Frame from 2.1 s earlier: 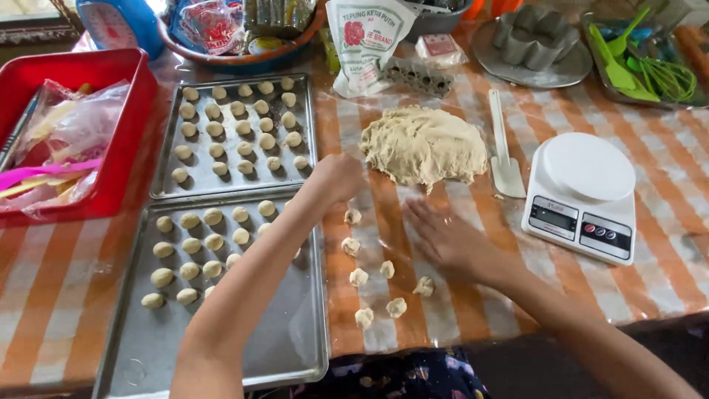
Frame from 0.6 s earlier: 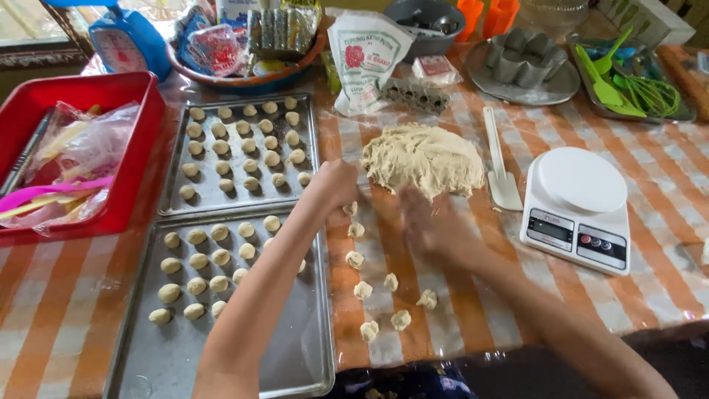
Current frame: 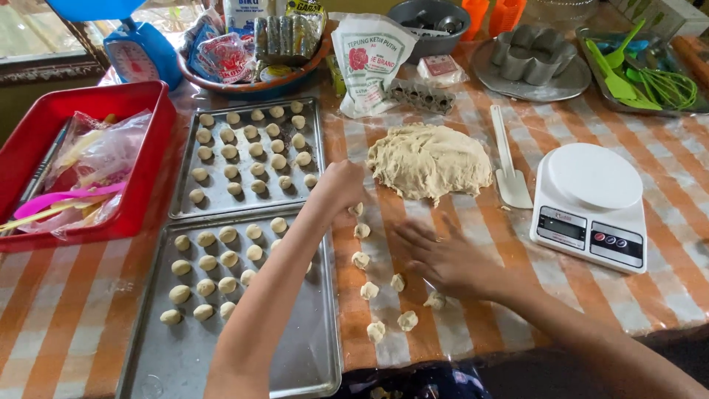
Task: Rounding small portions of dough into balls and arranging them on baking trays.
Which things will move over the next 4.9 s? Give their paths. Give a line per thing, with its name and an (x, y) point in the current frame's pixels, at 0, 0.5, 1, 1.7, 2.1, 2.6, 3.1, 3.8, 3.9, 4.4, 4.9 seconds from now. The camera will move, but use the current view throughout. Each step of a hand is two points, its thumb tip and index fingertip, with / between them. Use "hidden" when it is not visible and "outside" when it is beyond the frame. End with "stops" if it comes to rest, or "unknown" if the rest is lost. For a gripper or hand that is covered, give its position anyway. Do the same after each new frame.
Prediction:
small dough ball: hidden hidden hidden hidden hidden hidden (419, 224) (263, 308) (263, 306) hidden hidden
left hand: (361, 195)/(353, 189) (358, 192)/(353, 188) (359, 189)/(355, 188) (362, 198)/(356, 195) (362, 198)/(355, 193) (427, 241)/(426, 230) (420, 227)/(431, 220) (257, 314)/(268, 304) (258, 313)/(266, 297) (308, 290)/(316, 267) (366, 193)/(363, 189)
right hand: (406, 265)/(390, 237) (420, 255)/(405, 228) (433, 256)/(416, 232) (418, 252)/(403, 221) (404, 245)/(393, 213) (480, 177)/(454, 174) (471, 181)/(450, 186) (465, 192)/(449, 195) (463, 192)/(446, 195) (403, 294)/(375, 288) (443, 236)/(427, 224)

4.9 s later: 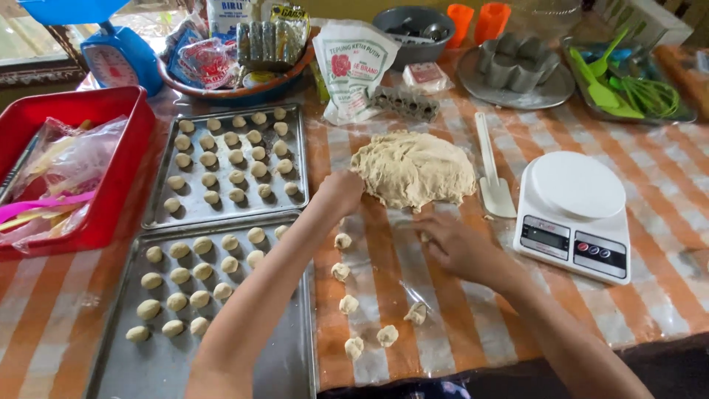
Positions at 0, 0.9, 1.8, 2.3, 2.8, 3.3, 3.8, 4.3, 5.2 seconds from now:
left hand: (353, 201)/(350, 198) (355, 186)/(354, 191) (350, 185)/(351, 190) stops
right hand: (427, 248)/(411, 235) (415, 246)/(398, 226) (383, 276)/(368, 248) (405, 240)/(403, 236) (499, 345)/(517, 315) (401, 270)/(388, 233) (416, 257)/(395, 231) (404, 245)/(394, 212) (397, 235)/(392, 198)

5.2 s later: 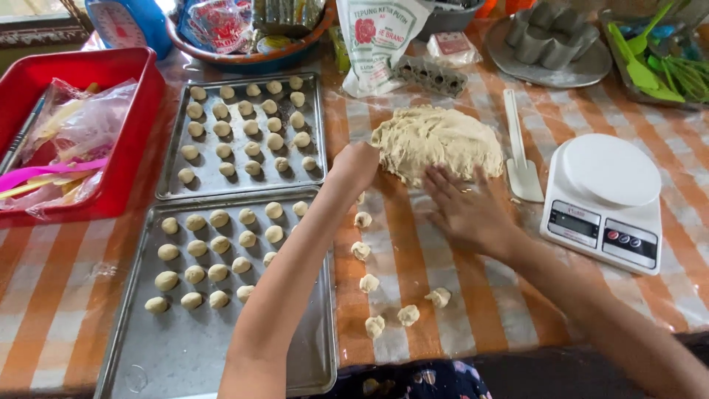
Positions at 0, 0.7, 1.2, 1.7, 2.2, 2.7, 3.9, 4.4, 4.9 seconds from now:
left hand: (364, 163)/(368, 169) (365, 164)/(367, 170) (365, 164)/(366, 170) (362, 161)/(363, 168) (363, 161)/(366, 169) (362, 163)/(365, 170) (364, 247)/(386, 240) (275, 295)/(283, 282) (411, 302)/(445, 298)
right hand: (422, 217)/(418, 178) (400, 258)/(385, 219) (407, 244)/(395, 201) (414, 236)/(405, 195) (415, 234)/(408, 192) (422, 240)/(416, 197) (470, 189)/(460, 186) (472, 197)/(454, 190) (463, 200)/(450, 193)

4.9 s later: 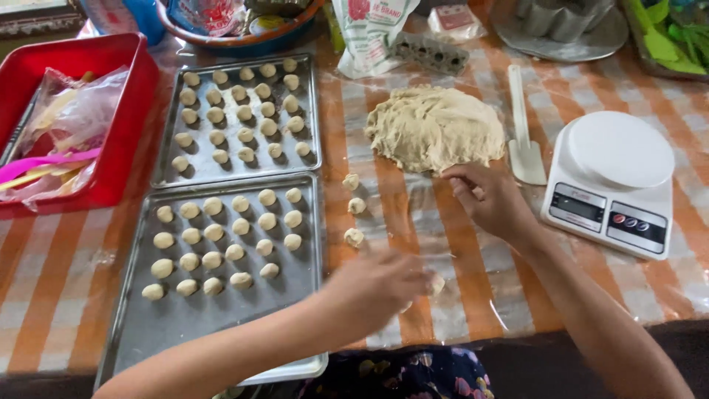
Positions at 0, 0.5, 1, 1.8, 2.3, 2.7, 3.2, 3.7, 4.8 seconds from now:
left hand: (399, 287)/(433, 283) (453, 226)/(451, 218) (360, 159)/(357, 160) (359, 151)/(360, 155) (363, 160)/(362, 155) (360, 151)/(358, 156) stops
right hand: (454, 183)/(441, 175) (456, 198)/(433, 206) (413, 231)/(404, 225) (420, 233)/(406, 202) (405, 253)/(391, 229) (409, 236)/(398, 213) (401, 261)/(386, 227) (397, 267)/(387, 224) (415, 216)/(408, 176)

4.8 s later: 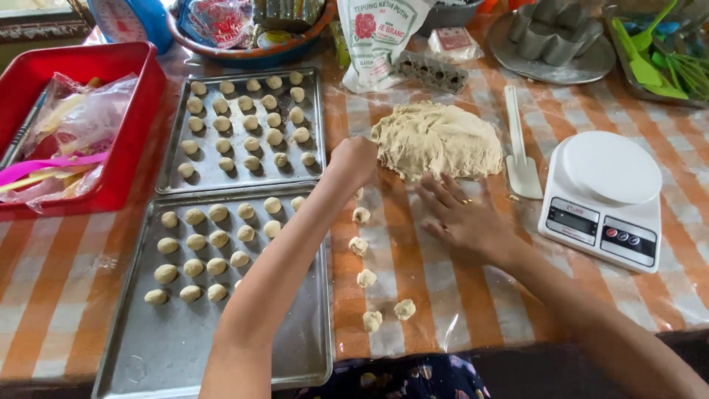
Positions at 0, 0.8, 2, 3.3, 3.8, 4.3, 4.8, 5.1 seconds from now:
left hand: (365, 165)/(363, 168) (454, 231)/(446, 232) (307, 287)/(304, 285) (366, 173)/(363, 172) (371, 182)/(363, 175) (370, 180)/(366, 172) (370, 177)/(364, 177) (366, 175)/(363, 175)
right hand: (420, 227)/(414, 188) (492, 163)/(463, 168) (461, 191)/(448, 188) (455, 268)/(414, 237) (438, 252)/(423, 236) (405, 225)/(401, 177) (374, 223)/(368, 177) (408, 206)/(409, 166)

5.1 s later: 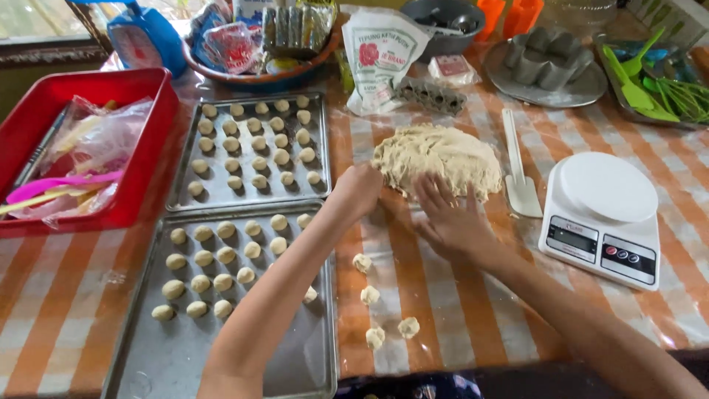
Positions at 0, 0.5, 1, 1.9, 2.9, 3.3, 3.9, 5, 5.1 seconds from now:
left hand: (370, 193)/(367, 193) (367, 194)/(363, 195) (367, 199)/(365, 196) (366, 195)/(367, 195) (369, 196)/(365, 193) (369, 197)/(365, 193) (375, 200)/(367, 195) (437, 250)/(441, 248) (427, 261)/(431, 258)
right hand: (411, 224)/(412, 185) (401, 219)/(405, 177) (402, 227)/(394, 189) (409, 237)/(413, 218) (399, 266)/(386, 241) (418, 256)/(405, 225) (427, 285)/(417, 267) (466, 197)/(449, 203) (464, 198)/(448, 202)

